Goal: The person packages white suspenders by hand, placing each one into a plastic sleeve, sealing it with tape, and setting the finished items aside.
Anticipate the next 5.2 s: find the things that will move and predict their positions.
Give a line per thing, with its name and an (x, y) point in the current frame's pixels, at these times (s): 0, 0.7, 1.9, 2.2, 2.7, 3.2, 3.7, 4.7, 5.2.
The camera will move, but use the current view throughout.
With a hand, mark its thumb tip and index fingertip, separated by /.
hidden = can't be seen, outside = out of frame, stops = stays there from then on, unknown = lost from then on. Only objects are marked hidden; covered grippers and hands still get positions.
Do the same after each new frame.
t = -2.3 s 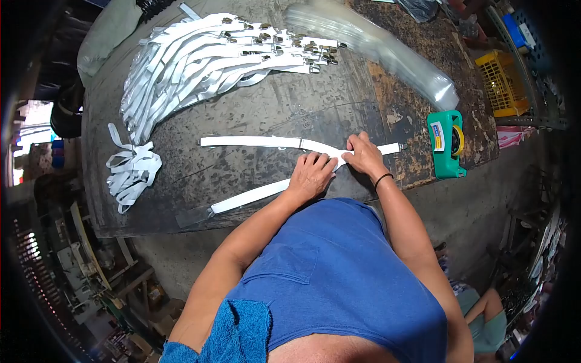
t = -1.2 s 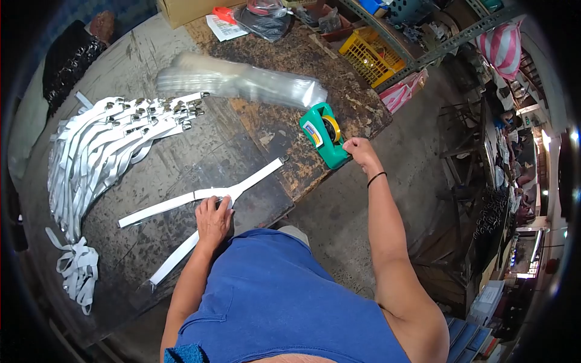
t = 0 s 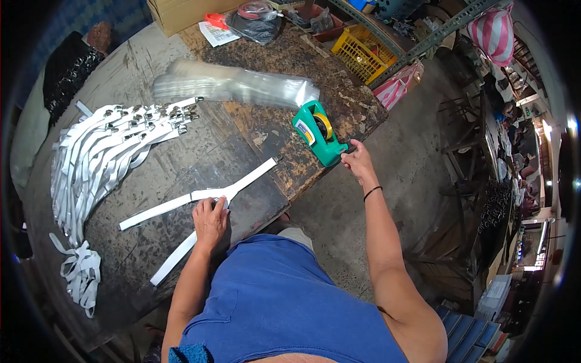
right hand: (344, 153)/(350, 141) (298, 238)/(296, 233) (304, 228)/(306, 232) (307, 225)/(308, 232) (301, 224)/(305, 231) (303, 224)/(303, 226) (284, 191)/(286, 194) (227, 191)/(226, 188) (226, 191)/(225, 188)

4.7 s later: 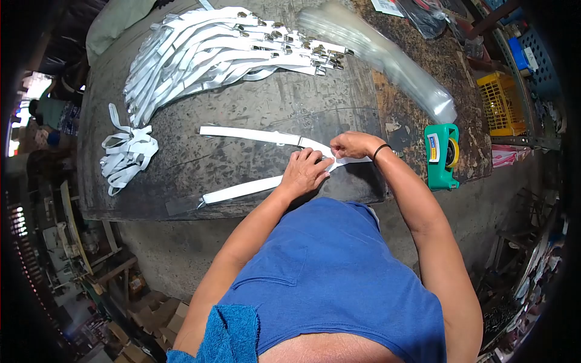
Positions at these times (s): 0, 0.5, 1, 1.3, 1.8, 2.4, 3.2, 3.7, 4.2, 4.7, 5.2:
left hand: (326, 175)/(332, 161) (326, 174)/(332, 160) (320, 171)/(332, 161) (320, 172)/(332, 160) (329, 179)/(334, 163) (328, 179)/(334, 162) (324, 180)/(327, 160) (334, 180)/(337, 157) (253, 140)/(247, 120) (214, 158)/(209, 148) (225, 202)/(219, 188)
right hand: (339, 156)/(339, 153) (339, 156)/(339, 153) (336, 157)/(337, 152) (340, 157)/(342, 143) (338, 154)/(344, 143) (338, 155)/(345, 142) (363, 143)/(366, 137) outside (395, 170)/(387, 165) (350, 163)/(350, 149) (340, 162)/(343, 151)

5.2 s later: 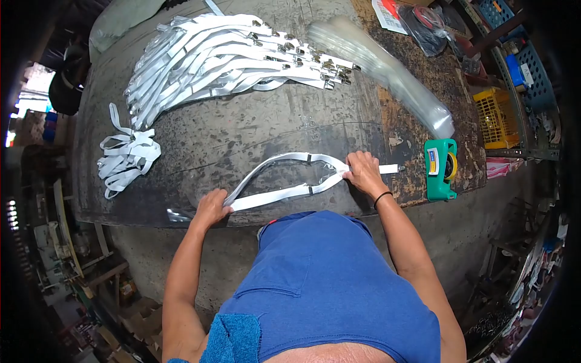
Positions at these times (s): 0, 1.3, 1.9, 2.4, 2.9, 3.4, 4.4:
left hand: (230, 211)/(225, 196) (310, 185)/(311, 181) (331, 178)/(334, 174) (334, 175)/(334, 173) (334, 175)/(335, 172) (334, 177)/(335, 174) (330, 177)/(328, 177)
right hand: (346, 174)/(349, 163) (355, 178)/(359, 170) (351, 180)/(354, 174) stops

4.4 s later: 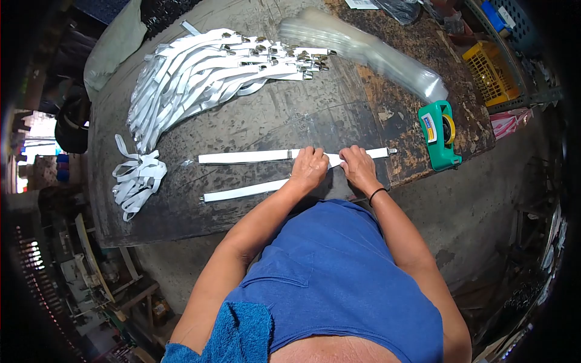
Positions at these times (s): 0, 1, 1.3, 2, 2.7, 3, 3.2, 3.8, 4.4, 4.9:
right hand: (343, 164)/(343, 157) (342, 164)/(343, 158) (343, 162)/(344, 157) (328, 167)/(330, 163) (327, 165)/(331, 162) (331, 163)/(333, 160) (337, 159)/(335, 151) stops

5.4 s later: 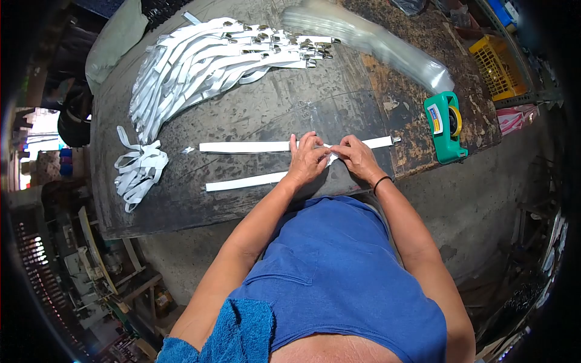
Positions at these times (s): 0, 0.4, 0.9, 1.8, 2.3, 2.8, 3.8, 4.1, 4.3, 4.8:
left hand: (327, 160)/(327, 154) (327, 157)/(325, 154) (327, 154)/(327, 152) (333, 150)/(325, 145) (328, 148)/(326, 144) (330, 151)/(327, 149) (325, 157)/(328, 152) (330, 157)/(329, 153) stops

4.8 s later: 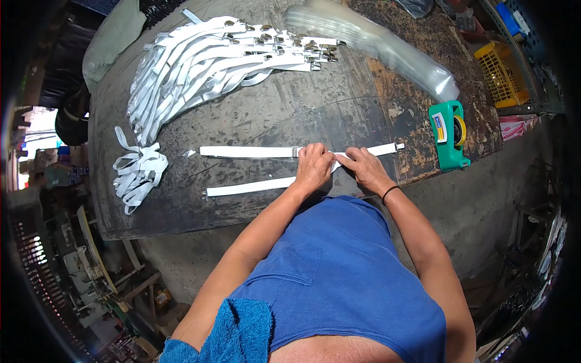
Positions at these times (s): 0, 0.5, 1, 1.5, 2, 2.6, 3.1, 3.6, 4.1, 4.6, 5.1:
left hand: (332, 161)/(332, 158) (332, 160)/(333, 157) (336, 158)/(332, 153) (334, 159)/(331, 155) (322, 188)/(322, 173) (330, 187)/(326, 167) (333, 184)/(330, 159) stops
right hand: (355, 165)/(339, 155) (353, 167)/(339, 159) (356, 170)/(340, 159) (353, 174)/(337, 163) (353, 175)/(337, 163) (350, 176)/(338, 163) (346, 178)/(337, 163) (344, 178)/(338, 161) (375, 173)/(377, 161) (480, 162)/(479, 162) (467, 148)/(466, 152)

